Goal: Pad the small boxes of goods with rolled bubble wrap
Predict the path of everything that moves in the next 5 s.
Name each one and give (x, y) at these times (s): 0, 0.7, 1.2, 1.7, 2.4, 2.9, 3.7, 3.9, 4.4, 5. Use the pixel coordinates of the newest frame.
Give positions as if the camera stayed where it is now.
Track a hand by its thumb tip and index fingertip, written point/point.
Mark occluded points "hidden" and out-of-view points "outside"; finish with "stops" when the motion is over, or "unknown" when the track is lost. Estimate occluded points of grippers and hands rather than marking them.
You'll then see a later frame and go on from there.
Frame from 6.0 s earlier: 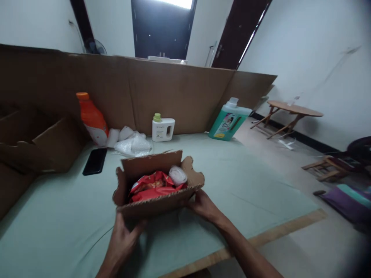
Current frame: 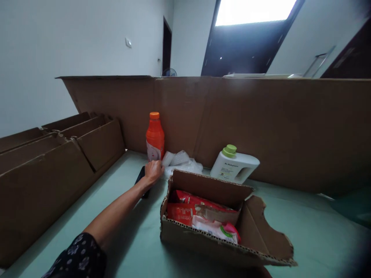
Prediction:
cardboard box with red and pink packets: (214, 224) (214, 224) (214, 224) (214, 224) (214, 224) (207, 225) (207, 209) stops
bubble wrap piece: (167, 160) outside outside outside outside outside outside outside outside outside
left hand: (165, 163)/(162, 160) outside outside outside (133, 262)/(134, 227) unknown

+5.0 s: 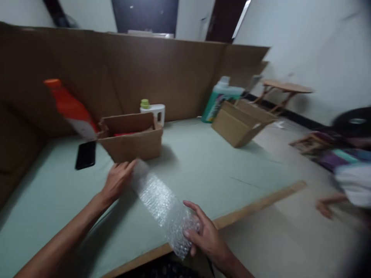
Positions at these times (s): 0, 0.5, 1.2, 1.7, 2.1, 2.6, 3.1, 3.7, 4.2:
bubble wrap piece: (162, 207) (150, 208) (142, 195) (142, 193) (143, 208) (147, 217) (145, 216) (168, 150) (132, 141)
left hand: (128, 172)/(134, 162) (144, 255)/(154, 222) (138, 221)/(134, 199) (135, 217)/(135, 200) (130, 216)/(131, 201) (133, 218)/(135, 203) (133, 223)/(129, 196) (107, 146)/(111, 140) (109, 153)/(115, 148)
right hand: (182, 229)/(181, 203) (173, 228)/(168, 212) (155, 214)/(148, 213) (153, 214)/(144, 211) (153, 221)/(144, 210) (154, 211)/(151, 201) (153, 221)/(148, 209) (177, 150)/(174, 146) (138, 136)/(140, 140)

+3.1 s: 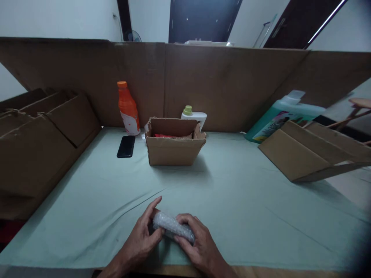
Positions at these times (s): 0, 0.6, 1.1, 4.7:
bubble wrap piece: (173, 226) (215, 165) (170, 144) hidden
left hand: (161, 228)/(160, 198) (153, 146)/(157, 141) (153, 152)/(158, 149) (183, 239)/(188, 224)
right hand: (181, 236)/(178, 221) (228, 170)/(225, 165) (178, 142)/(179, 146) (229, 206)/(226, 193)

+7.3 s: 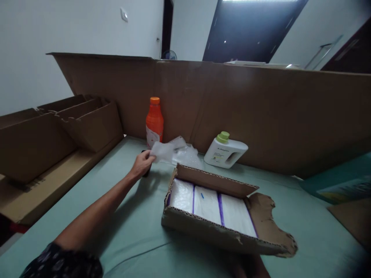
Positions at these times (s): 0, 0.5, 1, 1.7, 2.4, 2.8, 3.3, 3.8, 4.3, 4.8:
bubble wrap sheet: (165, 151) (123, 235) outside outside outside outside (184, 276) outside (213, 203) (212, 204)
left hand: (157, 158)/(158, 157) (110, 256)/(123, 246) outside (148, 255)/(143, 217) (155, 239)/(152, 207) outside/(174, 277) (137, 268)/(138, 268) outside (173, 187)/(169, 198) (195, 193)/(192, 193)

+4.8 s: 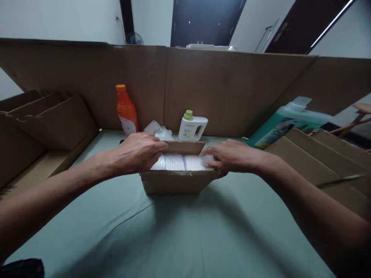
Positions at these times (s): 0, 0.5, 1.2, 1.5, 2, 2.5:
cardboard box with white and purple packs: (180, 171) (180, 171) (229, 213) (232, 207) (200, 179) (216, 189)
bubble wrap sheet: (181, 162) (235, 206) stops
left hand: (162, 152)/(162, 154) (141, 167)/(150, 157) (186, 218)/(181, 190) (192, 209)/(188, 184) (167, 192)/(161, 173) (180, 197)/(173, 176)
right hand: (211, 162)/(209, 165) (239, 162)/(230, 161) (242, 243)/(248, 260) (246, 241)/(246, 242) (212, 202)/(214, 204) (237, 229)/(239, 200)

